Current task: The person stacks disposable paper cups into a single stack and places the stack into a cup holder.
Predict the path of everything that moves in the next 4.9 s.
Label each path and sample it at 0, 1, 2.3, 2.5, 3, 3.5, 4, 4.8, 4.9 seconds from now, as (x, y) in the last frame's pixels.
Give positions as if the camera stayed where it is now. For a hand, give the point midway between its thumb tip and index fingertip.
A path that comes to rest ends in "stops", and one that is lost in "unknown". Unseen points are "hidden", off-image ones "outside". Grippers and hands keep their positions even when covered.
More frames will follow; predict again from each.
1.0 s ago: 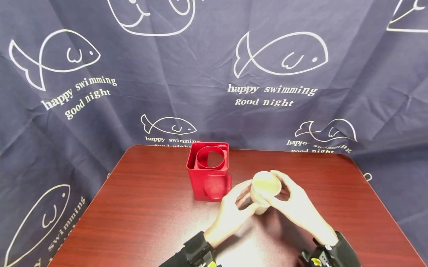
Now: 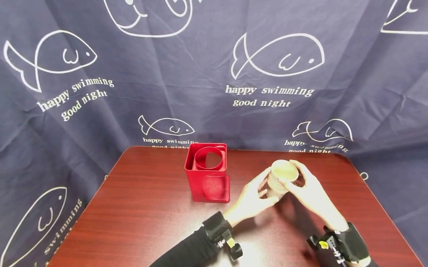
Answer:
stack of paper cups: (282, 178) (281, 180) (281, 180) (281, 180) (281, 180) (281, 179) (272, 175) (253, 139) (249, 136)
left hand: (274, 184) (235, 194) (185, 160) stops
right hand: (285, 171) (286, 173) (287, 171) (286, 172) (285, 173) (285, 173) (277, 165) (255, 126) (249, 123)

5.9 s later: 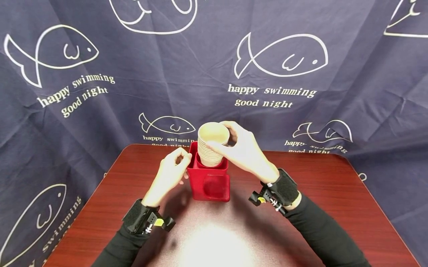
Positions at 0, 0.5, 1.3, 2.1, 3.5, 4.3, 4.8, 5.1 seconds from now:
stack of paper cups: (212, 143) (210, 148) (210, 150) (212, 168) (212, 169) (214, 164) (215, 158) (216, 154)
red cup holder: (209, 171) (209, 171) (209, 171) (209, 171) (209, 171) (212, 165) (213, 159) (214, 155)
left hand: (188, 160) (188, 160) (188, 160) (188, 159) (191, 173) (193, 164) (196, 157) (197, 152)
right hand: (210, 136) (207, 142) (208, 144) (219, 158) (222, 199) (223, 193) (224, 185) (224, 181)

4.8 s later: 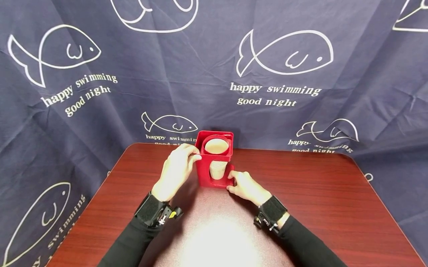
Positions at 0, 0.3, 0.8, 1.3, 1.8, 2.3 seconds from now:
stack of paper cups: (217, 157) (218, 154) (218, 148) (218, 144) (217, 141) (217, 139)
red cup holder: (215, 159) (216, 154) (216, 149) (216, 145) (216, 142) hidden
left hand: (197, 157) (198, 152) (200, 145) (200, 141) (200, 136) unknown
right hand: (226, 185) (226, 181) (227, 174) (226, 169) (225, 166) unknown

